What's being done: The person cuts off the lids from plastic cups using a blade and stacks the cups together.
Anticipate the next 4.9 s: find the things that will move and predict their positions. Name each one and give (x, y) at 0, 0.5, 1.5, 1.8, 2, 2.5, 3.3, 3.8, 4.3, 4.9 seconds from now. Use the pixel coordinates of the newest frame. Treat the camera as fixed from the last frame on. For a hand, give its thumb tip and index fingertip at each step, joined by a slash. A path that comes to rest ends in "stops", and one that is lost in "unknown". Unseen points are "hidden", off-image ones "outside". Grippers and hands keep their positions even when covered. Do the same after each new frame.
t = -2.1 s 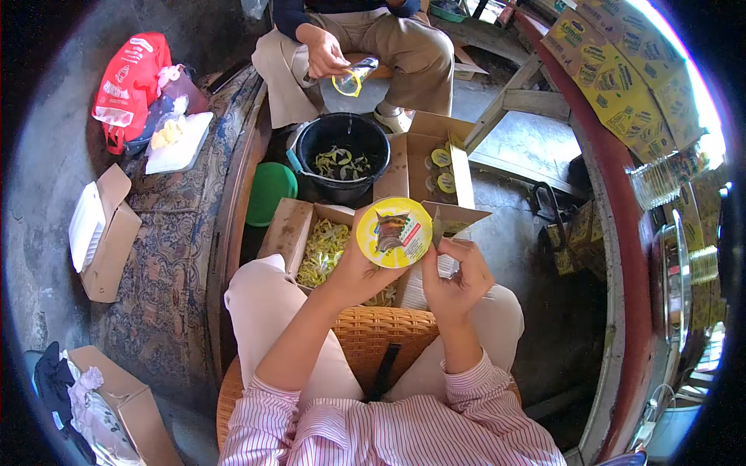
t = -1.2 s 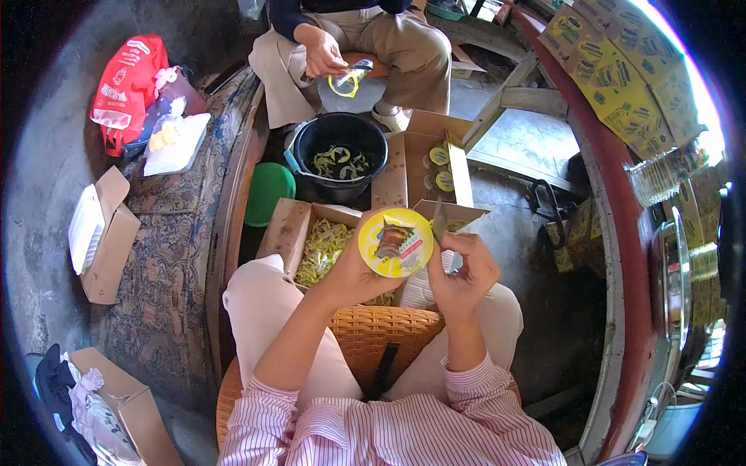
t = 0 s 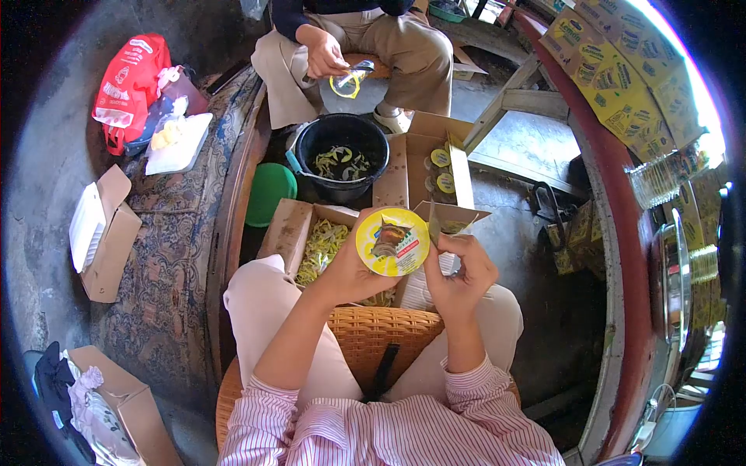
clear plastic cup with yellow rim: (390, 243) (390, 245) (389, 256) (387, 258) (383, 253) (359, 241) (329, 207) (354, 216) (376, 228) (383, 239)
metal blade: (434, 225) (434, 227) (430, 230) (426, 231) (438, 225) (418, 229) (396, 233) (434, 217) (416, 213) (399, 221)
torn yellow film lid: (393, 241) (392, 243) (392, 253) (390, 256) (385, 251) (359, 239) (331, 197) (361, 205) (383, 222) (396, 233)
left hand: (406, 275)/(396, 213) (408, 278)/(397, 217) (398, 291)/(399, 228) (393, 295)/(401, 231) (389, 291)/(392, 227) (375, 272)/(369, 213) (351, 222)/(328, 182) (374, 231)/(355, 189) (395, 253)/(376, 196) (394, 271)/(387, 208)
right hand: (430, 244)/(440, 240) (430, 246)/(438, 242) (426, 250)/(436, 244) (424, 250)/(433, 244) (430, 245)/(440, 240) (391, 267)/(392, 246) (401, 251)/(408, 219) (431, 234)/(438, 205) (443, 222)/(438, 213) (429, 231)/(419, 210)

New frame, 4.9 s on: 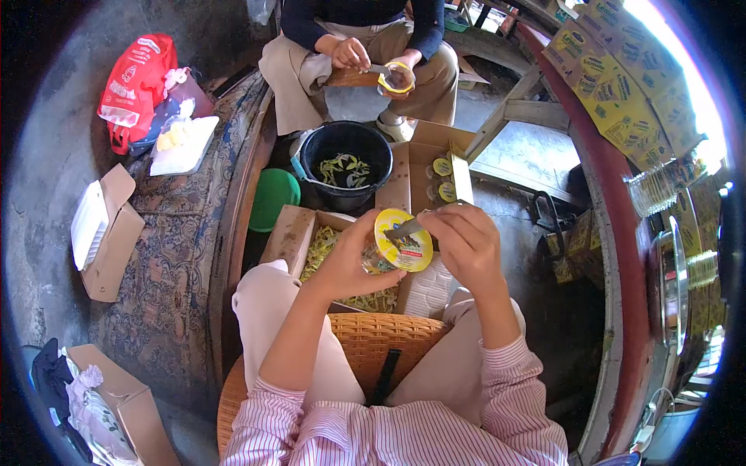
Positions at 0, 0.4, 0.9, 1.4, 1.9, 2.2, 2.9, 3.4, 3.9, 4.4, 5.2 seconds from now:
clear plastic cup with yellow rim: (390, 246) (385, 242) (386, 243) (388, 251) (386, 256) (385, 273) (392, 244) (394, 253) stops
metal blade: (407, 228) (403, 228) (404, 233) (406, 239) (406, 243) (408, 243) (417, 228) (417, 238) (417, 241) (418, 234) (414, 241)
torn yellow film lid: (403, 240) (395, 235) (395, 237) (398, 242) (396, 248) (401, 257) (403, 234) (404, 244) stops
left hand: (401, 277)/(395, 215) (393, 266)/(390, 221) (401, 267)/(391, 226) (401, 273)/(398, 236) (397, 284)/(399, 245) (400, 295)/(409, 262) (394, 265)/(388, 221) (408, 281)/(408, 242) (400, 284)/(402, 240) (402, 273)/(389, 219) (404, 282)/(405, 239)
right hand: (435, 239)/(427, 218) (431, 235)/(423, 213) (425, 237)/(421, 216) (424, 238)/(422, 217) (425, 240)/(425, 218) (420, 249)/(421, 225) (433, 232)/(434, 209) (428, 239)/(429, 214) (429, 240)/(429, 217) (431, 233)/(433, 213) (426, 237)/(429, 219)

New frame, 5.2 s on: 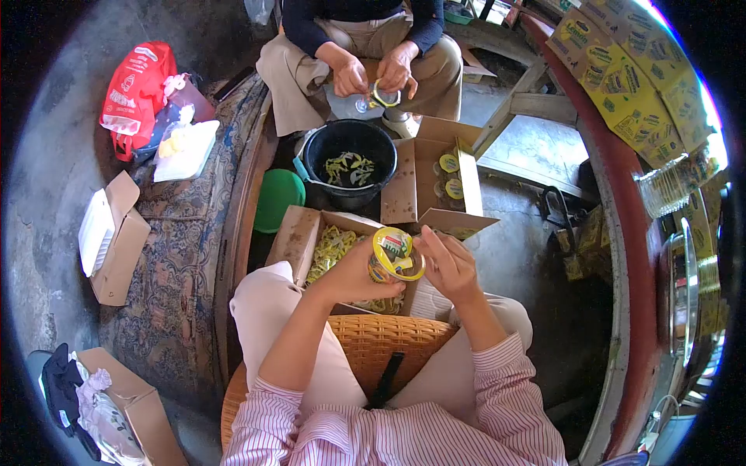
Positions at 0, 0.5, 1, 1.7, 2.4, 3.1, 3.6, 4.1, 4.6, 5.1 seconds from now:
clear plastic cup with yellow rim: (390, 261) (391, 272) (393, 262) (392, 266) (389, 293) (383, 308) (382, 309) (381, 310) (367, 276) (348, 245)
metal blade: (410, 247) (412, 254) (417, 241) (415, 249) (418, 253) (427, 245) (422, 253) (442, 242) (410, 264) (392, 276)
torn yellow film lid: (397, 250) (402, 261) (405, 251) (403, 254) (399, 261) (403, 283) (397, 283) (417, 271) hidden hidden
left hand: (401, 289)/(402, 244) (399, 301)/(406, 261) (394, 283)/(402, 240) (405, 292)/(407, 250) (389, 321)/(414, 292) (378, 323)/(418, 312) (360, 304)/(412, 321) (356, 320)/(410, 323) (373, 316)/(390, 267) (376, 252)/(359, 214)
right hand: (424, 243)/(425, 225) (423, 246)/(424, 224) (427, 239)/(431, 219) (422, 244)/(424, 222) (424, 250)/(427, 234) (415, 267)/(422, 249) (416, 285)/(415, 263) (429, 261)/(432, 256) (401, 273)/(394, 270) (405, 293)/(391, 275)

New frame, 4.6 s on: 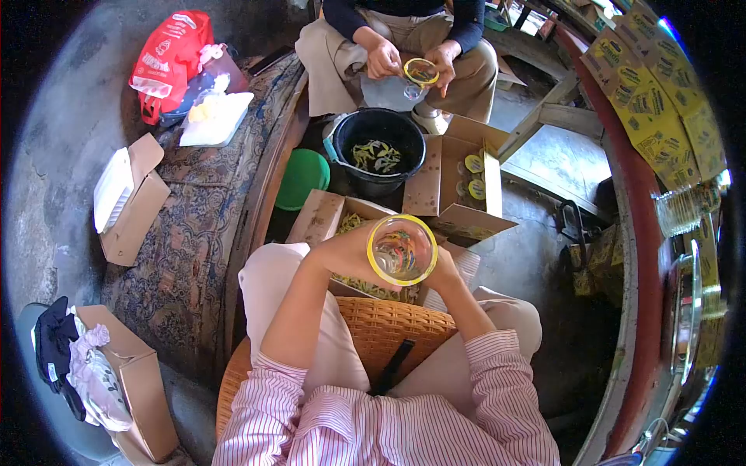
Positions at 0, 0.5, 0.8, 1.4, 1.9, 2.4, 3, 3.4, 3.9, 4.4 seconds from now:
clear plastic cup with yellow rim: (400, 250) (386, 218) (391, 199) (373, 147) (378, 148) (391, 149) hidden hidden (714, 182) (710, 192)
metal blade: (436, 249) (413, 262) (413, 267) (416, 259) (408, 261) hidden hidden hidden hidden hidden
left hand: (399, 293)/(422, 245) (410, 230)/(398, 190) (409, 215)/(388, 169) (380, 162)/(358, 140) (373, 170)/(365, 153) (386, 158)/(372, 155) unknown
right hand: (421, 262)/(414, 258) (423, 281)/(411, 262) (426, 287)/(415, 263) (428, 277)/(419, 252) (422, 280)/(414, 253) (420, 277)/(413, 254) (418, 283)/(413, 255) (425, 282)/(422, 254) (426, 277)/(422, 253) (434, 273)/(433, 254)

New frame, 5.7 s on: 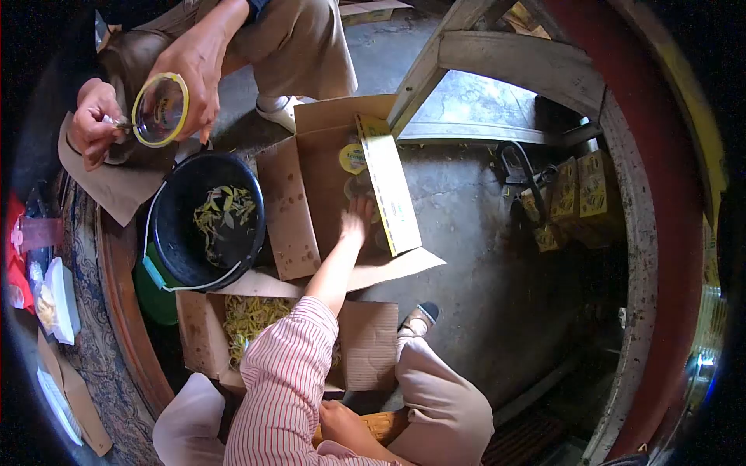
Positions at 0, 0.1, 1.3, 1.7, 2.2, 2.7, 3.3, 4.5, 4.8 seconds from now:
metal blade: hidden hidden (295, 395) (284, 455) outside outside outside outside outside
plastic cup with yellow Lemon lid: (367, 211) (367, 211) (200, 461) (220, 465) (234, 457) (242, 445) (245, 444) (240, 445) (235, 445)
left hand: (365, 221)/(362, 199) (361, 227)/(357, 201) outside/(148, 438) outside/(188, 465) outside/(201, 456) (272, 465)/(211, 444) (274, 464)/(214, 443) outside/(209, 441) outside/(202, 442)
right hand: (320, 421)/(308, 397) (318, 424)/(307, 401) (310, 402)/(295, 387) (306, 461)/(290, 457) outside outside outside outside outside

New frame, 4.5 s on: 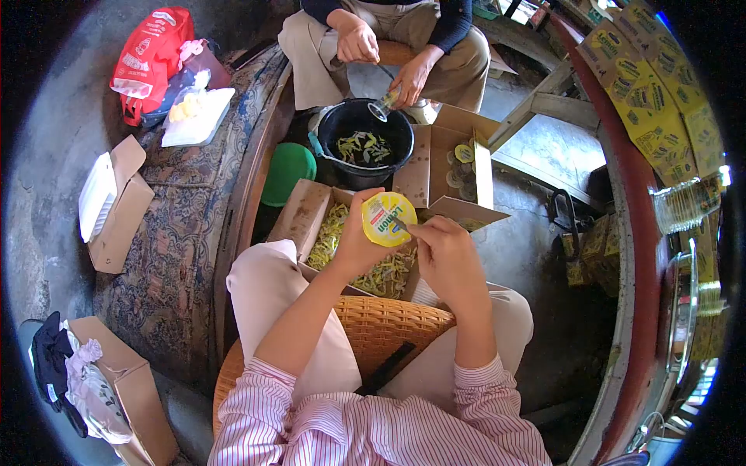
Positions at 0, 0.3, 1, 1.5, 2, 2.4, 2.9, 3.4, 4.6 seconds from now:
metal blade: (401, 224) (403, 228) (399, 234) (393, 235) (395, 232) (398, 234) (398, 236) (419, 221) (465, 202)
plastic cup with yellow Lemon lid: (387, 221) (383, 219) (394, 238) (393, 239) (395, 238) (396, 239) (396, 238) (394, 237) (367, 169)
left hand: (409, 241)/(382, 193) (405, 239)/(378, 189) (408, 269)/(402, 210) (408, 269)/(404, 210) (409, 269)/(406, 210) (411, 270)/(407, 212) (410, 268)/(406, 212) (409, 268)/(403, 208) (384, 179)/(362, 150)
right hand: (423, 246)/(413, 230) (431, 247)/(419, 234) (425, 240)/(411, 234) (420, 243)/(405, 236) (424, 241)/(410, 235) (424, 238)/(410, 233) (423, 238)/(411, 234) (442, 230)/(428, 225) (466, 209)/(469, 195)

